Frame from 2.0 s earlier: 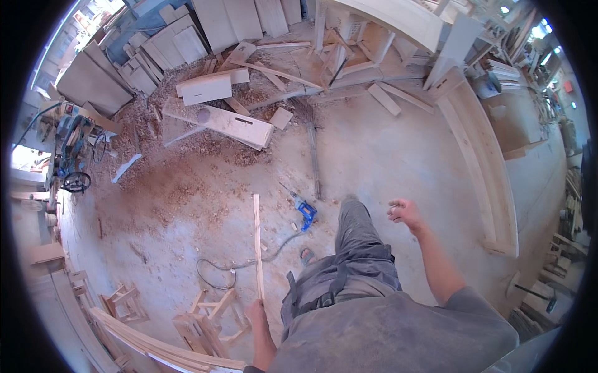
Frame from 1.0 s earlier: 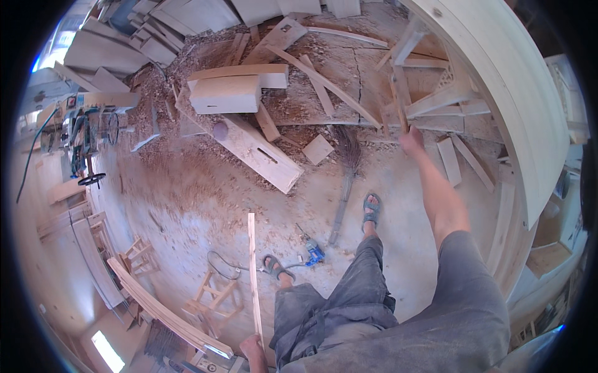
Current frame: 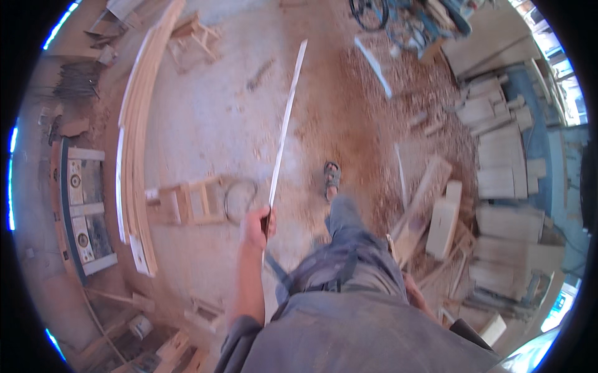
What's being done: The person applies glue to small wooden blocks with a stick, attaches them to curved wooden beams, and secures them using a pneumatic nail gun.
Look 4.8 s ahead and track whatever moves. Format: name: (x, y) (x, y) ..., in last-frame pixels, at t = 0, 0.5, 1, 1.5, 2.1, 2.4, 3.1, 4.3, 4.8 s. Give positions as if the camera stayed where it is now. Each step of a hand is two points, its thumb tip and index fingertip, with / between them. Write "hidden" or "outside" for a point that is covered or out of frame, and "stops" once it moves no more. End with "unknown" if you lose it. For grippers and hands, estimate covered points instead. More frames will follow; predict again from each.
long thin wooden strip: (280, 159) (229, 96) outside outside outside outside outside outside outside
wooden frame saw: (392, 248) (390, 123) (357, 53) (331, 13) outside outside outside outside outside
left hand: (265, 206)/(272, 212) (223, 136)/(226, 142) outside/(218, 1) outside outside outside outside outside outside
right hand: (389, 277)/(387, 274) (389, 142)/(392, 140) (362, 58)/(366, 61) (326, 6)/(330, 7) outside outside outside outside outside

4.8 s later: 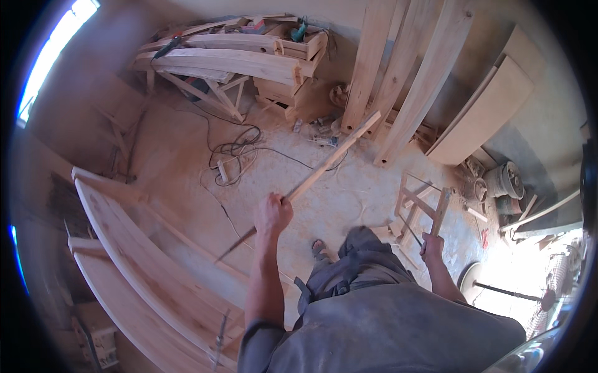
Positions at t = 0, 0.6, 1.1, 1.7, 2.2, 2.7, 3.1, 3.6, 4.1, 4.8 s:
long thin wooden strip: (308, 182) (314, 80) (332, 78) stops
wooden frame saw: (422, 207) (378, 89) (326, 40) (303, 53) (305, 53) (307, 38) (306, 38) (303, 27) (303, 30) (297, 42)
left hand: (287, 196)/(286, 199) (283, 79)/(281, 82) (301, 68)/(302, 68) stops
right hand: (426, 233)/(428, 239) (379, 179)/(373, 184) (290, 99)/(286, 108) (269, 81)/(267, 87) (272, 85)/(269, 90) (285, 75)/(281, 81) (281, 79)/(276, 83) (290, 76)/(287, 79) (284, 80)/(280, 84) (261, 86)/(256, 91)

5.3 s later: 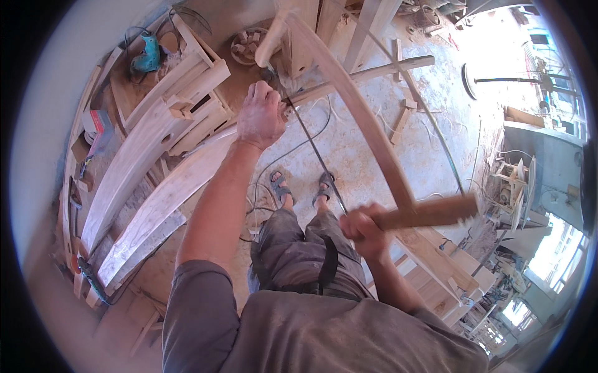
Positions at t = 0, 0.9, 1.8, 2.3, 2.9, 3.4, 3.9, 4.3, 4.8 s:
long thin wooden strip: (353, 78) (299, 79) hidden hidden hidden hidden hidden hidden hidden
wooden frame saw: (363, 117) (350, 93) (312, 27) (270, 53) (271, 58) (271, 58) hidden hidden hidden
curved wooden beam: (161, 199) (161, 199) (177, 193) (191, 191) (164, 202) (148, 184) stops
small wooden wedge: hidden hidden hidden hidden (291, 189) (335, 212) (202, 301) (170, 333) (120, 313)
left hand: (282, 104)/(277, 102) (272, 99)/(269, 97) (281, 107)/(275, 95) (287, 116)/(274, 102) (297, 102)/(282, 98) (225, 175)/(226, 159) (199, 309)/(204, 302) (170, 328)/(170, 327) (112, 307)/(114, 308)
right hand: (349, 212)/(358, 223) (346, 177)/(350, 184) (354, 97)/(358, 99) (319, 69)/(317, 69) (325, 56)/(322, 42) (297, 195)/(285, 191) (239, 295)/(247, 294) (216, 274)/(221, 271) (127, 251)/(127, 248)

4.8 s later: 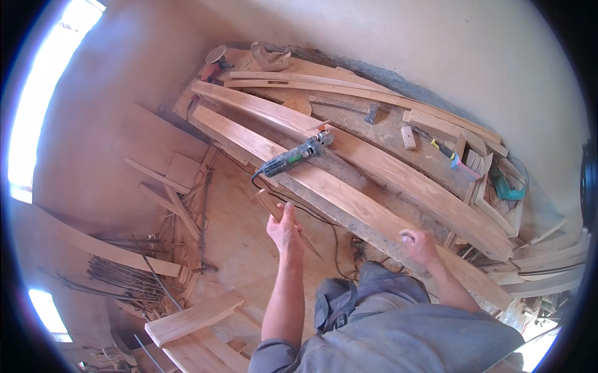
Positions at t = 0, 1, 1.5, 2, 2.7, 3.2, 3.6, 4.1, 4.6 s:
small wooden wedge: (283, 219) (264, 43) (283, 43) (366, 105) (412, 166) (409, 171) (403, 166) (360, 111) (323, 92)
cut-open plastic glue jug: (270, 58) (272, 59) (294, 49) (387, 114) (419, 174) (421, 175) (420, 173) (387, 143) (366, 131)
flat wooden glue stick: hidden (283, 60) (310, 62) (389, 139) (409, 190) (411, 209) (398, 201) (407, 248) (418, 274)
left hand: (288, 204)/(287, 207) (266, 50)/(263, 43) (276, 42)/(284, 35) (353, 100)/(376, 89) (402, 162)/(422, 154) (397, 165)/(420, 156) (397, 164)/(419, 156) (371, 122)/(377, 112) (346, 105)/(346, 96)
right hand: (406, 239)/(402, 235) (385, 261)/(388, 258) (372, 113)/(369, 100) (408, 157)/(409, 147) (420, 201)/(422, 203) (434, 219)/(430, 216) (417, 210)/(412, 203) (422, 263)/(420, 250) (415, 288)/(423, 276)

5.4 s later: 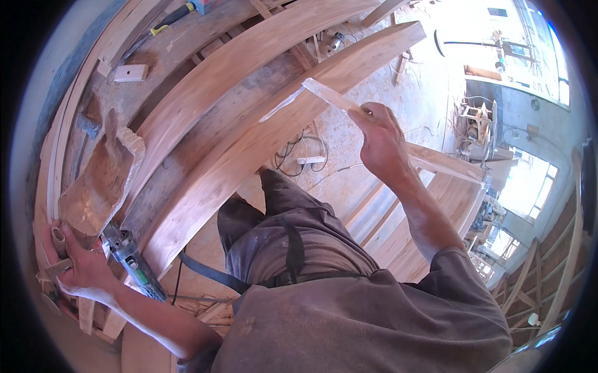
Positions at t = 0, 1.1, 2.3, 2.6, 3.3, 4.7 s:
small wooden wedge: (56, 269) (95, 241) (56, 262) (55, 263) (54, 267) (56, 274)
cut-open plastic glue jug: (101, 182) (87, 191) (100, 171) (101, 168) (99, 176) (100, 178)
flat wooden glue stick: (335, 99) (119, 167) (316, 116) (354, 86) (344, 92) (347, 89)
left hand: (59, 224)/(52, 222) (82, 208)/(66, 202) (57, 212)/(50, 206) (56, 212)/(49, 205) (54, 217)/(49, 213) (55, 220)/(48, 216)
right hand: (367, 135)/(351, 114) (153, 167)/(148, 160) (352, 155)/(338, 134) (380, 123)/(367, 104) (374, 133)/(360, 113) (381, 121)/(365, 104)

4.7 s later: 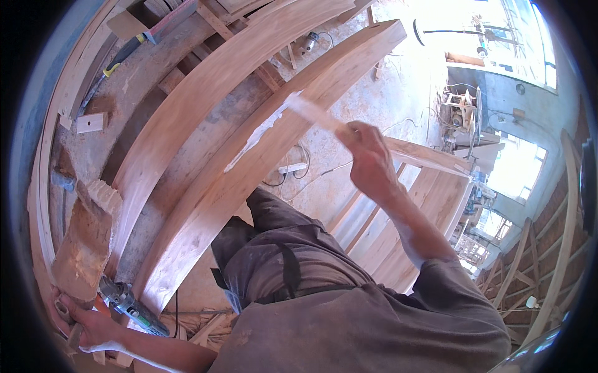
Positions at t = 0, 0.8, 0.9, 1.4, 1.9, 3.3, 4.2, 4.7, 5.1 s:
small wooden wedge: (74, 339) (74, 340) (73, 341) (77, 342) (77, 340) (89, 332) (102, 317) (78, 333) (79, 338)
cut-open plastic glue jug: (86, 242) (86, 242) (86, 241) (88, 245) (88, 243) (88, 252) (83, 272) (88, 242) (88, 242)
flat wooden glue stick: (320, 117) (293, 119) (283, 129) (266, 178) (258, 172) (220, 224) (119, 231) (282, 158) (267, 166)
left hand: (59, 293)/(51, 288) (57, 295)/(52, 294) (57, 293)/(52, 292) (59, 291)/(53, 286) (60, 292)/(54, 286) (74, 293)/(64, 290) (86, 294)/(65, 291) (65, 289)/(55, 284) (63, 292)/(55, 287)
right hand: (359, 149)/(341, 132) (344, 138)/(322, 125) (335, 141)/(312, 131) (315, 188)/(294, 181) (307, 195)/(287, 185) (282, 244)/(254, 237) (160, 230)/(146, 216) (324, 190)/(309, 174) (319, 195)/(294, 181)

